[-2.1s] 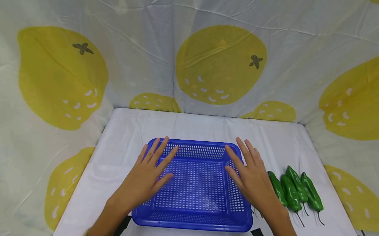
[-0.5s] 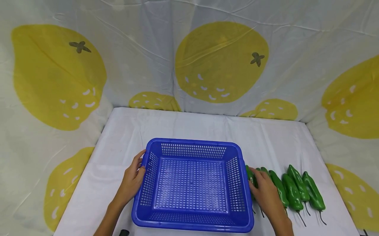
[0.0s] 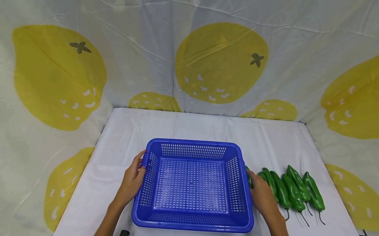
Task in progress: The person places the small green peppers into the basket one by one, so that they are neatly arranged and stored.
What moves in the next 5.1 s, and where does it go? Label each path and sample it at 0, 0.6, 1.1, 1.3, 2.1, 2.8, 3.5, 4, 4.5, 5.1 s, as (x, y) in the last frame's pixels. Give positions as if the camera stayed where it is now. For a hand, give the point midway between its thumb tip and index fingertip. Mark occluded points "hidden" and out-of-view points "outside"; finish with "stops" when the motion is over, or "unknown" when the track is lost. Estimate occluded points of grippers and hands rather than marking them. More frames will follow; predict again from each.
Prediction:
small green pepper: (249, 179) (253, 176) (257, 171) (258, 167) (248, 154) (230, 149) (202, 153) (191, 157) (179, 162) (171, 167)
right hand: (249, 177) (255, 173) (261, 167) (261, 163) (251, 150) (231, 146) (201, 150) (189, 153) (177, 160) (168, 165)

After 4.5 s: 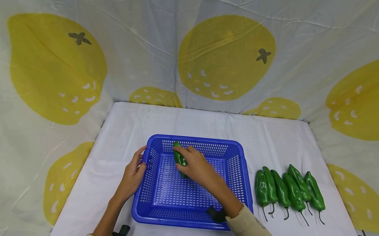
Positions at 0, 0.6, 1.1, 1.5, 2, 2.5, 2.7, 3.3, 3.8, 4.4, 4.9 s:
small green pepper: (180, 159) (172, 164) (167, 169) (163, 170) stops
right hand: (178, 157) (169, 162) (164, 164) (161, 165) (161, 164) (168, 160) (171, 157) (196, 149) (237, 149) (263, 168) (267, 178)

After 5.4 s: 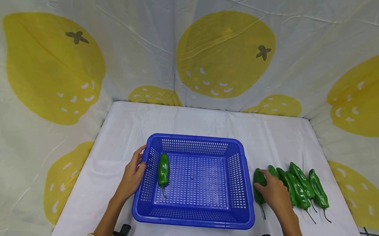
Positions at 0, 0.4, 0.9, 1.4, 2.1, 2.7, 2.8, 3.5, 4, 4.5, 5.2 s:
small green pepper: (259, 185) (260, 184) (266, 178) (267, 170) (257, 162) (245, 155) (243, 155) (220, 154) (206, 155) (192, 159) (179, 164)
right hand: (263, 178) (265, 176) (271, 171) (272, 163) (262, 153) (249, 147) (247, 146) (221, 145) (205, 147) (191, 151) (176, 157)

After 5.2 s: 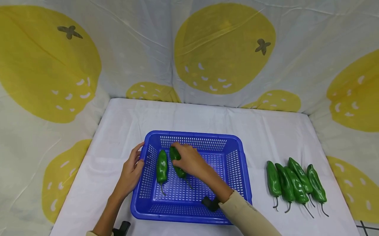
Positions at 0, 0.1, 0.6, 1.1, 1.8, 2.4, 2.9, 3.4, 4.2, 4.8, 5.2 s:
small green pepper: (177, 161) (176, 163) (171, 167) stops
small green pepper: (273, 179) (273, 179) (273, 179) (273, 179) (273, 179) (273, 179) (273, 179) (273, 179) (273, 178) (275, 174) (278, 170)
right hand: (175, 154) (174, 155) (170, 159) (173, 155) (191, 145) (220, 142) (260, 147) (280, 168) (278, 175) (279, 172) (280, 168)

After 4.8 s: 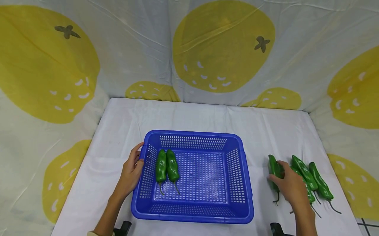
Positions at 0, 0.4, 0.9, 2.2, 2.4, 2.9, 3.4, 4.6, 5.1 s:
small green pepper: (275, 172) (277, 168) (272, 160) (236, 144) (228, 145) (209, 149) (194, 154) (180, 166) (181, 166)
right hand: (279, 170) (280, 166) (275, 158) (239, 143) (230, 144) (210, 149) (194, 155) (181, 163) (188, 154)

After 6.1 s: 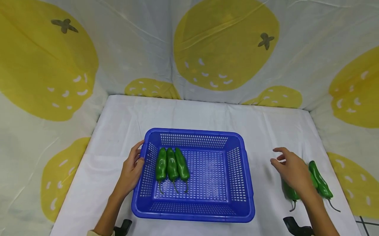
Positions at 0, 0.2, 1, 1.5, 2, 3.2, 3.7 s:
small green pepper: (288, 189) (288, 189) (286, 182) (287, 178) (283, 169) (254, 154) (238, 151)
right hand: (277, 156) (289, 166) (292, 175) (292, 172) (287, 163) (255, 146) (238, 142)

